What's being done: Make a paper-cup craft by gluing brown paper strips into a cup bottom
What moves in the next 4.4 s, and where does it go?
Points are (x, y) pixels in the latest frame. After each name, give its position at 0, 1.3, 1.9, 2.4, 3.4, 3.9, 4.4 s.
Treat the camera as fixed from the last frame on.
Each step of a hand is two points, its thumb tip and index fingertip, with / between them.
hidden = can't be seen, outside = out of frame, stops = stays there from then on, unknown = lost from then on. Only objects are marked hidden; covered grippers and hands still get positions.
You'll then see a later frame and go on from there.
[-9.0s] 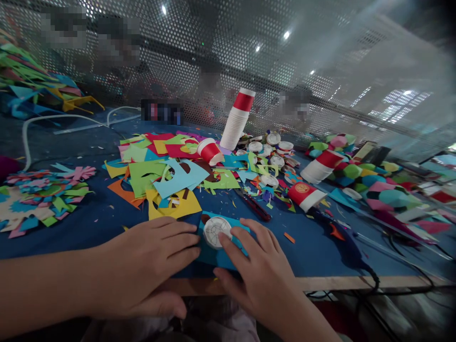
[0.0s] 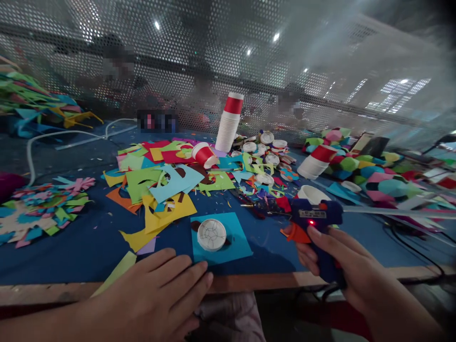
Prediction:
white paper cup bottom: (212, 235) (212, 235) (221, 238) (221, 239) (210, 245) (218, 223) (220, 223)
blue paper sheet: (224, 239) (224, 239) (233, 255) (233, 255) (222, 263) (215, 239) (217, 242)
blue hot glue gun: (313, 219) (317, 222) (345, 242) (343, 266) (333, 263) (338, 262) (329, 263)
left hand: (207, 312)/(211, 284) (197, 309)/(209, 268) (197, 293)/(204, 261) (224, 290)/(227, 268) (207, 293)/(210, 293) (183, 230)/(189, 241) (201, 224)/(219, 229)
right hand: (300, 225)/(302, 245) (305, 229)/(295, 241) (333, 251)/(329, 285) (321, 271)/(312, 291) (317, 267)/(298, 267) (319, 267)/(306, 271) (315, 274)/(319, 304)

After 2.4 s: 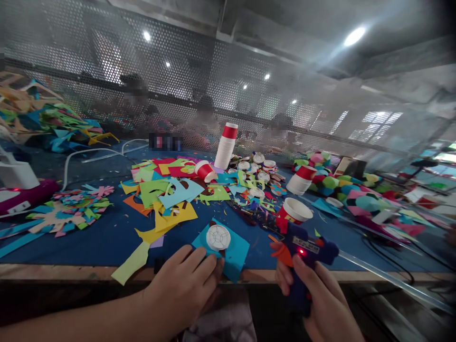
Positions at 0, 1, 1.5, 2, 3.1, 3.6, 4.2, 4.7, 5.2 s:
white paper cup bottom: (218, 237) (209, 238) (215, 226) stops
blue paper sheet: (228, 253) (218, 254) (213, 240) (215, 240) (217, 246) stops
blue hot glue gun: (305, 249) (301, 250) (305, 250) (298, 250) (286, 266) (293, 260) (287, 260) (265, 257) (259, 256)
left hand: (220, 279)/(222, 261) (206, 272)/(208, 276) (186, 230)/(191, 240) (202, 223)/(216, 228) (217, 235)/(213, 237) (210, 241)/(215, 235) (211, 229)/(221, 230) (205, 249)/(223, 225) (202, 253)/(222, 225)
right hand: (289, 251)/(287, 274) (288, 252)/(279, 257) (291, 253)/(284, 261) (287, 257)/(293, 285) (273, 273)/(273, 293) (279, 266)/(286, 305) (274, 265)/(285, 308) (252, 264)/(249, 268) (249, 265)/(251, 280)

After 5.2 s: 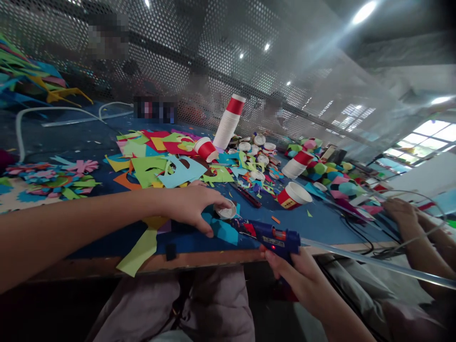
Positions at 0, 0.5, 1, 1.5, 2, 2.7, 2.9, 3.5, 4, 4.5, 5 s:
blue hot glue gun: (274, 238) (268, 240) (269, 241) (270, 242) (273, 244) (274, 246) (274, 247) (282, 253) (282, 251) (280, 251) (278, 249)
left hand: (214, 236)/(232, 207) (213, 236)/(232, 207) (213, 236)/(232, 208) (214, 235)/(231, 208) (213, 235)/(232, 207) (213, 236)/(232, 207) (214, 236)/(230, 209) (218, 235)/(226, 218) (218, 224)/(225, 218) (214, 218)/(226, 218) (215, 232)/(226, 218)
right hand: (266, 248)/(264, 259) (257, 250)/(250, 243) (258, 252)/(247, 235) (259, 253)/(249, 245) (260, 257)/(251, 236) (261, 258)/(255, 242) (261, 257)/(255, 251) (266, 263)/(280, 289) (268, 261)/(278, 285) (267, 260)/(266, 267) (264, 257)/(267, 268)

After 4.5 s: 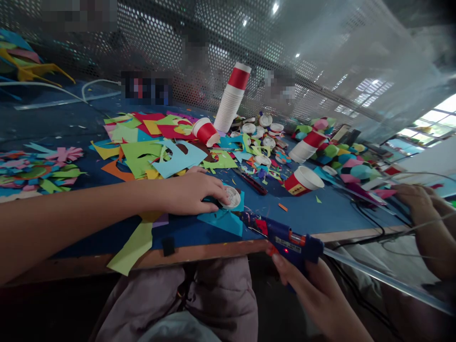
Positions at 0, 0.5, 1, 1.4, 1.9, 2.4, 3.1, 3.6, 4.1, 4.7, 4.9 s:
blue hot glue gun: (289, 243) (287, 242) (287, 242) (287, 244) (289, 244) (288, 244) (289, 243) (290, 242) (291, 242) (294, 241) (298, 240)
left hand: (216, 209)/(228, 209) (216, 225)/(228, 209) (214, 229)/(228, 207) (223, 205)/(226, 208) (222, 220)/(225, 207) stops
right hand: (275, 254)/(272, 260) (272, 251)/(274, 261) (274, 252)/(272, 254) (273, 255)/(274, 262) (272, 257)/(277, 271) (272, 256)/(286, 280) (273, 254)/(287, 281) (273, 253)/(287, 282) (275, 252)/(290, 279) (277, 250)/(283, 274) (281, 247)/(279, 267)

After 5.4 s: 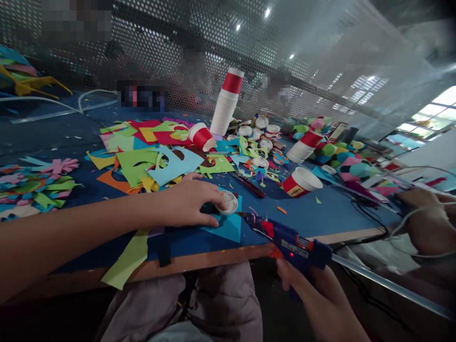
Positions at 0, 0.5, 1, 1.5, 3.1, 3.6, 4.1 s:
blue hot glue gun: (294, 247) (291, 246) (292, 246) (292, 246) hidden (391, 230) (310, 232)
left hand: (218, 227)/(223, 214) (217, 226)/(223, 214) (216, 226)/(222, 215) (217, 226)/(223, 214) (222, 211)/(233, 197) (214, 219)/(219, 220) (216, 216)/(215, 220)

